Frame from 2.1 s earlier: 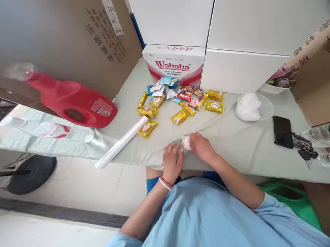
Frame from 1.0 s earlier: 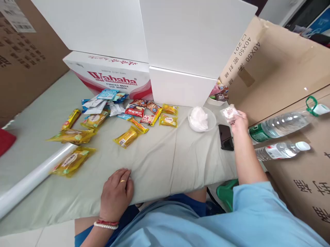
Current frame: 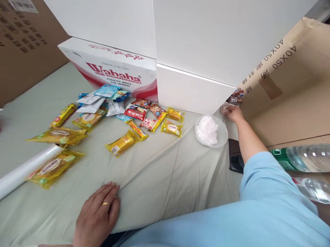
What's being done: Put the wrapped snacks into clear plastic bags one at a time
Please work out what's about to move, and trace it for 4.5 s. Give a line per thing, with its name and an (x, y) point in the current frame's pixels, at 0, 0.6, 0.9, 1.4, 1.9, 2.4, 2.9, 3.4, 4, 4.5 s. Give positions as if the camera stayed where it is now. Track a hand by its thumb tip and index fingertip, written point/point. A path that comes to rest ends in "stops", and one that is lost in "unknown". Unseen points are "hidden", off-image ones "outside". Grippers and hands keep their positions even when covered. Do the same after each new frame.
clear plastic sheet: hidden (209, 129) (237, 129) (124, 215) (134, 216) (142, 205) (126, 220) (116, 231) (135, 214) (138, 209)
left hand: (116, 196)/(122, 186) (116, 199)/(122, 188) (115, 199)/(122, 191) (118, 216)/(123, 211) (113, 239)/(115, 207) (131, 223)/(137, 217) (100, 221)/(108, 223) (112, 223)/(116, 222) (89, 217)/(92, 216) (117, 246)/(112, 224)
right hand: (227, 111)/(226, 110) (210, 134)/(210, 134) (228, 131)/(232, 133) (131, 225)/(136, 222) (147, 226)/(158, 219) (131, 231)/(139, 216) (144, 214)/(154, 208) outside/(120, 236) (170, 204)/(173, 201) (163, 197)/(167, 193)

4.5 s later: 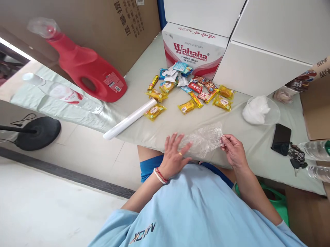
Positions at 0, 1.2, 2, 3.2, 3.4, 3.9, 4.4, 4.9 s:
clear plastic sheet: (204, 141) (204, 147) (195, 149) (204, 137) (199, 138) (194, 137) stops
yellow wrapped cake with barcode: (187, 106) (187, 106) (187, 106) (187, 106) (187, 106) (201, 97) (194, 136) (194, 136)
small blue snack packet: (187, 90) (187, 90) (187, 90) (187, 90) (187, 90) (187, 90) (187, 90) (195, 99)
left hand: (190, 155)/(190, 142) (181, 131)/(182, 136) (169, 148)/(174, 149) (188, 134)/(186, 122) (187, 134)/(186, 123) (186, 133)/(186, 122) (183, 133)/(185, 123) (183, 134)/(184, 123)
right hand: (223, 137)/(222, 139) (232, 145)/(229, 143) (215, 138)/(216, 138) (226, 150)/(221, 145) (214, 124)/(209, 122) (198, 105)/(199, 94) (200, 123)/(199, 116) (186, 91)/(188, 89)

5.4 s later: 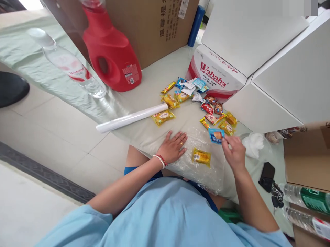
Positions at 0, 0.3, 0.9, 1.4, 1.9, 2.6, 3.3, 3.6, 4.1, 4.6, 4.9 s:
clear plastic sheet: (202, 161) (202, 161) (202, 161) (202, 161) (202, 161) (205, 157) (207, 149) (212, 152) (211, 153) (204, 151) (205, 152)
yellow wrapped cake with barcode: (201, 157) (201, 157) (199, 156) (202, 149) (199, 150) (202, 153) (202, 153) (204, 155) (204, 154) hidden hidden
small blue snack packet: (216, 135) (206, 156) (199, 155) (204, 149) (201, 149) (202, 150) (202, 150) (204, 151) (204, 150) (197, 149) (198, 148)
right hand: (222, 138)/(219, 136) (204, 164)/(202, 160) (199, 161)/(201, 148) (202, 156)/(205, 144) (202, 157)/(202, 144) (214, 183)/(209, 181) (227, 151)/(224, 147) (210, 138)/(206, 132) (208, 138)/(206, 138) (200, 158)/(193, 154) (202, 159)/(194, 155)

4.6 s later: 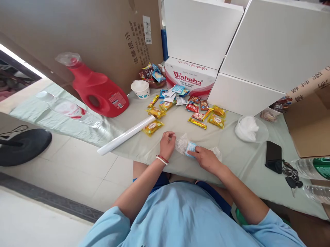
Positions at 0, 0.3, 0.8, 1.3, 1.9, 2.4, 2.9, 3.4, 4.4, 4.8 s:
clear plastic sheet: (193, 148) (194, 147) (200, 147) (198, 150) (189, 145) (205, 149) (246, 149) (268, 118) (271, 108) (269, 111)
yellow wrapped cake with barcode: hidden hidden hidden hidden (185, 146) (203, 148) (247, 149) (268, 118) (271, 108) (269, 111)
left hand: (175, 134)/(176, 133) (187, 143)/(182, 142) (198, 149)/(199, 150) (196, 159)/(200, 150) (187, 152)/(188, 150) (204, 156)/(205, 155) (194, 161)/(200, 159) (177, 151)/(181, 147) stops
right hand: (195, 155)/(187, 153) (196, 156)/(188, 154) (198, 159)/(193, 157) (211, 153)/(212, 153) (195, 141)/(194, 143) (210, 147)/(206, 147) (256, 153)/(256, 149) (273, 120)/(274, 120) (270, 109)/(273, 105) (248, 125)/(247, 123)

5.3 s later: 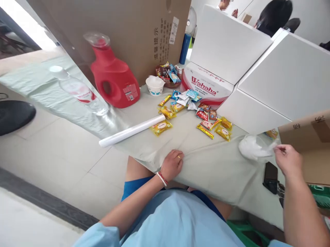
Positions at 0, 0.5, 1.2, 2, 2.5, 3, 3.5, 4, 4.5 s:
crumpled clear plastic piece: (265, 150) (198, 158) (196, 144) (175, 142) (176, 149) (185, 138) (177, 139) (171, 141) (170, 139)
translucent pink bowl: (170, 80) (170, 80) (170, 80) (170, 80) (170, 80) (170, 80) (170, 80) (168, 82) (160, 93)
bunch of assorted snack packets: (169, 73) (169, 73) (169, 73) (169, 73) (169, 73) (169, 73) (169, 73) (169, 74) (166, 90)
yellow wrapped cake: (161, 127) (161, 127) (161, 127) (161, 127) (161, 127) (185, 125) (195, 132) stops
yellow wrapped cake: (167, 113) (167, 113) (167, 113) (167, 113) (167, 113) (177, 118) (195, 116) hidden hidden
slim yellow snack bar: (165, 100) (165, 100) (165, 100) (165, 100) (165, 100) (174, 101) (184, 105) hidden hidden
bunch of blue and white sachets: (186, 99) (186, 99) (186, 99) (186, 99) (186, 99) (185, 96) (172, 93) (157, 90) (157, 90)
left hand: (181, 159)/(186, 158) (198, 165)/(194, 145) (194, 154)/(192, 149) (166, 141)/(166, 144) (166, 147)/(166, 148) (177, 134)/(179, 133) (170, 137)/(172, 138) (163, 141)/(165, 141) (162, 139)/(164, 141)
right hand: (271, 145)/(275, 149) (196, 151)/(198, 148) (192, 163)/(196, 149) unknown

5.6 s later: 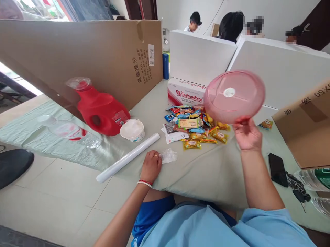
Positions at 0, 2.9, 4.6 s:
crumpled clear plastic piece: (168, 156) (166, 161) (151, 142)
translucent pink bowl: (234, 97) (262, 131) (262, 131)
left hand: (160, 156)/(162, 158) (159, 164)/(159, 161) (141, 141)/(144, 141)
right hand: (250, 117)/(248, 118) (269, 139)/(270, 135) unknown

